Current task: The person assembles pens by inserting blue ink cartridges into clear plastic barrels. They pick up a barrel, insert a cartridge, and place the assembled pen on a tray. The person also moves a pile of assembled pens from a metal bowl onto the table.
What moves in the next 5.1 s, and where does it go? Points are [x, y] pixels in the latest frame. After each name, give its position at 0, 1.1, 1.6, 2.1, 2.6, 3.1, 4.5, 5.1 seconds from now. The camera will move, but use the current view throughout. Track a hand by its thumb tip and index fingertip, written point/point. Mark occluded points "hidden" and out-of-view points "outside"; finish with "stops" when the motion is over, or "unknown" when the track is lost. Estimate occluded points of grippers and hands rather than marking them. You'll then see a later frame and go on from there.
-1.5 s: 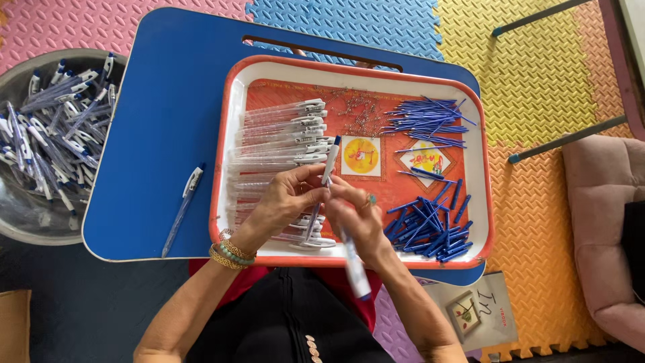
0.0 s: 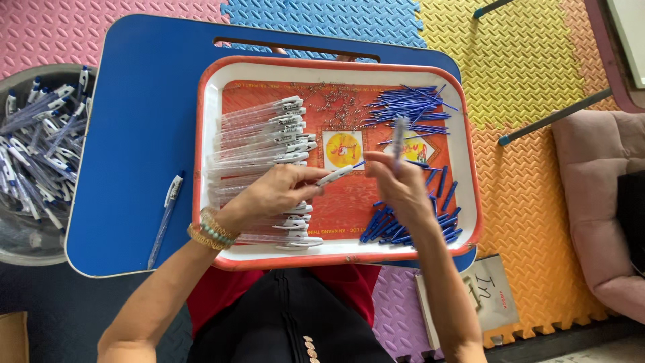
clear pen with white clip and blue button: [398, 146] [463, 105] [490, 124] [433, 172] [384, 190] [385, 195] [445, 112] [451, 173]
clear pen with white clip: [314, 186] [285, 123] hidden hidden hidden hidden hidden hidden
clear pen with white clip: [165, 220] [165, 220] [165, 220] [183, 182] [298, 203] [299, 203] [317, 220] [313, 225]
blue pen plunger tube: hidden hidden hidden hidden hidden hidden [393, 148] [411, 163]
left hand: [320, 191]/[335, 174] [290, 122]/[295, 124] [181, 196]/[172, 172] [203, 186]/[203, 158] [307, 200]/[319, 179] [312, 204]/[322, 178] [322, 223]/[337, 203] [320, 227]/[337, 212]
right hand: [372, 166]/[366, 156] [444, 113]/[437, 122] [476, 120]/[456, 130] [405, 164]/[398, 174] [330, 188]/[339, 187] [326, 188]/[336, 186] [422, 125]/[414, 131] [432, 184]/[431, 178]

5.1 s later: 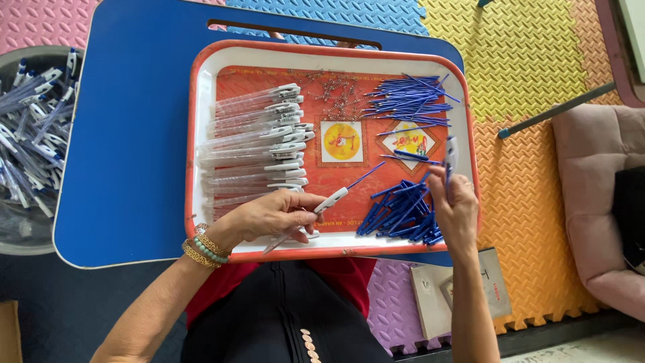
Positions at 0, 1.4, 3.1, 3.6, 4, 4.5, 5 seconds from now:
clear pen with white clip and blue button: [450, 166] [453, 84] [479, 128] stops
clear pen with white clip: [307, 218] [261, 141] hidden hidden hidden hidden hidden
bunch of clear pens: hidden hidden outside [13, 151] [27, 152] outside outside
left hand: [316, 220]/[334, 204] [256, 141]/[264, 135] outside [63, 150]/[11, 167] [74, 160]/[42, 167] [19, 201]/[12, 201] outside
right hand: [430, 177]/[429, 171] [430, 97]/[421, 106] [457, 124]/[455, 123] unknown

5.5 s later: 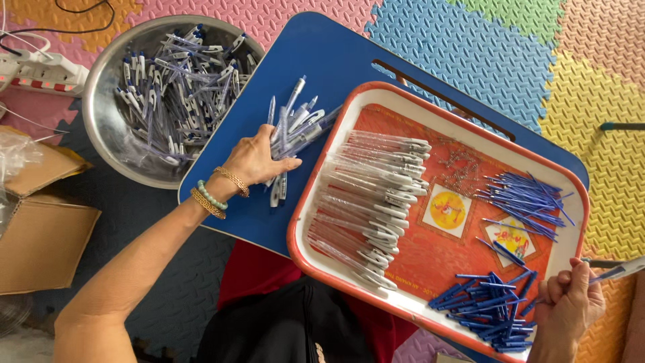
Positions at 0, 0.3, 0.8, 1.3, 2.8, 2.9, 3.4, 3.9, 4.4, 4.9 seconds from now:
clear pen with white clip and blue button: [605, 275] [596, 280] [593, 282] [572, 286] [455, 317] [459, 315] [515, 216] [614, 224] [589, 257] [518, 244]
bunch of clear pens: [290, 136] [297, 153] stops
clear pen with white clip: [289, 109] [293, 111] [293, 111] [305, 93] [403, 226] [405, 227] [405, 239] [397, 246] [408, 275] [413, 271]
blue pen plunger tube: hidden hidden hidden hidden hidden hidden hidden [528, 230] [514, 266] hidden
thin blue ink cartridge: hidden hidden hidden hidden hidden hidden hidden [465, 233] [474, 268] [475, 266]
left hand: [299, 162]/[272, 133] [280, 150]/[281, 150] [289, 112]/[280, 104] [304, 127]/[316, 113] [406, 230]/[418, 209] [408, 232]/[421, 210] [416, 234]/[431, 222] [409, 248]/[423, 237] [448, 273]/[463, 264] [450, 271]/[464, 263]
right hand: [583, 261]/[571, 262] [575, 268]/[562, 267] [567, 269]/[556, 268] [588, 287]/[537, 264] [424, 241]/[420, 244] [423, 246]/[418, 247] [461, 225]/[451, 216] [574, 231]/[562, 230] [555, 263]/[548, 264] [497, 258]/[491, 256]

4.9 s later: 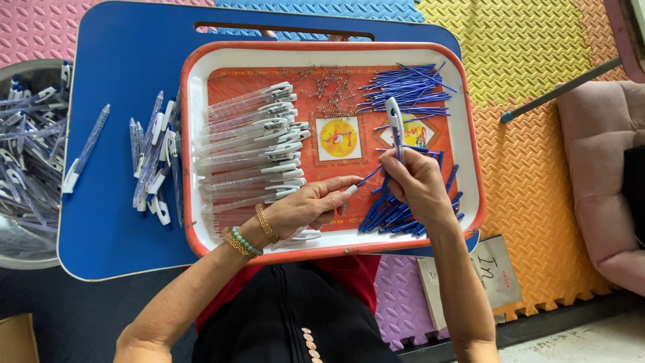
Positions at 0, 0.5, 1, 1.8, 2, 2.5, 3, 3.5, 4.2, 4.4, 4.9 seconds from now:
clear pen with white clip and blue button: [397, 136] [470, 85] [422, 118] [363, 109] [361, 115] [297, 137] [333, 118] [352, 175] [331, 242] [376, 156] [399, 89]
clear pen with white clip: [322, 210] [284, 216] [252, 166] hidden hidden hidden hidden hidden hidden hidden hidden
clear pen with white clip: hidden hidden hidden [152, 133] [140, 140] [210, 185] [280, 215] [277, 205] [278, 202] [275, 207] [287, 216]
thin blue ink cartridge: [371, 175] [441, 85] hidden hidden hidden hidden hidden hidden hidden hidden hidden
left hand: [348, 194]/[362, 178] [303, 181]/[314, 168] [283, 172]/[287, 152] [154, 158]/[150, 148] [134, 161]/[134, 155] [245, 183]/[238, 168] [286, 214]/[296, 183] [283, 202]/[293, 181] [286, 196]/[291, 171] [285, 204]/[293, 179] [297, 212]/[308, 186]
right hand: [386, 159]/[382, 159] [454, 92]/[449, 96] [408, 140]/[403, 148] [355, 126]/[347, 135] [353, 132]/[345, 141] [289, 161]/[277, 149] [317, 138]/[295, 148] [302, 182]/[313, 175] [282, 209]/[287, 212] [317, 149]/[304, 158] [386, 105]/[376, 117]

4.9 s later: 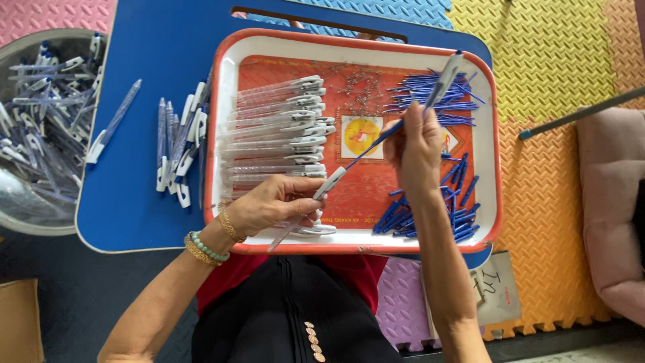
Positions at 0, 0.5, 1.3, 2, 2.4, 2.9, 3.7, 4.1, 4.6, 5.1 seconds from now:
clear pen with white clip and blue button: [435, 93] [498, 103] [479, 87] [465, 76] [502, 91] [486, 123] [340, 140] [358, 144] [406, 177] [407, 187]
clear pen with white clip: [307, 209] [312, 192] [319, 154] [371, 112] [324, 105] hidden hidden hidden hidden hidden
clear pen with white clip: hidden hidden hidden hidden hidden hidden [245, 152] [313, 195] [323, 187] [324, 186]
blue pen plunger tube: [388, 133] [454, 130] [428, 158] stops
thin blue ink cartridge: [357, 159] [371, 142] [419, 120] hidden hidden hidden hidden hidden hidden hidden
left hand: [319, 206]/[330, 182] [330, 190]/[342, 170] [326, 163]/[342, 154] [378, 122]/[376, 120] [329, 113]/[336, 101] [172, 119]/[160, 102] [241, 151]/[225, 139] [316, 204]/[327, 179] [323, 186]/[339, 171] [327, 188]/[333, 160]
right hand: [420, 108]/[408, 119] [479, 109]/[473, 120] [456, 95]/[448, 103] [437, 87]/[428, 97] [484, 99]/[487, 99] [466, 129]/[445, 138] [331, 154]/[311, 140] [336, 166]/[328, 162] [359, 175]/[374, 168] [349, 176]/[361, 180]

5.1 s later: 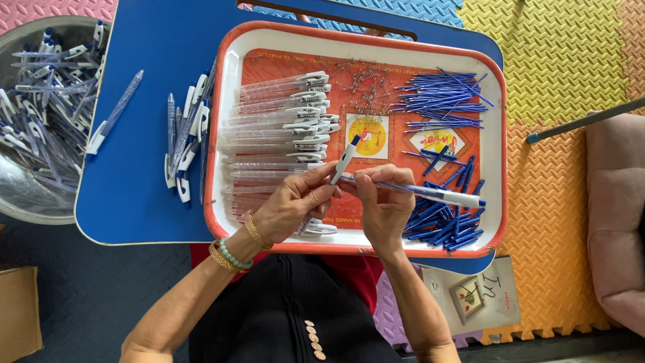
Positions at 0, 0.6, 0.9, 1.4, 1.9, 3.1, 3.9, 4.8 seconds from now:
clear pen with white clip and blue button: [415, 190] [411, 132] [461, 108] [478, 150] [485, 98] [405, 120] [444, 113] [447, 111]
clear pen with white clip: [330, 185] [335, 192] [333, 204] [333, 200] [330, 172] [328, 108] hidden hidden
blue pen plunger tube: hidden hidden [411, 141] [400, 152] [391, 162] stops
thin blue ink cartridge: hidden hidden [383, 161] [393, 154] [438, 120] hidden hidden hidden
left hand: [332, 186]/[340, 159] [340, 191]/[354, 169] [342, 201]/[356, 181] [339, 198]/[352, 180] [335, 174]/[350, 153] [344, 114]/[327, 112] [282, 166]/[284, 158] [370, 107]/[368, 108]
right hand: [356, 176]/[368, 181] [374, 145]/[362, 151] [450, 115]/[434, 126] [459, 149]/[469, 147] [462, 104]/[449, 124] [393, 135]/[389, 134] [444, 124]/[445, 118] [446, 126]/[452, 121]

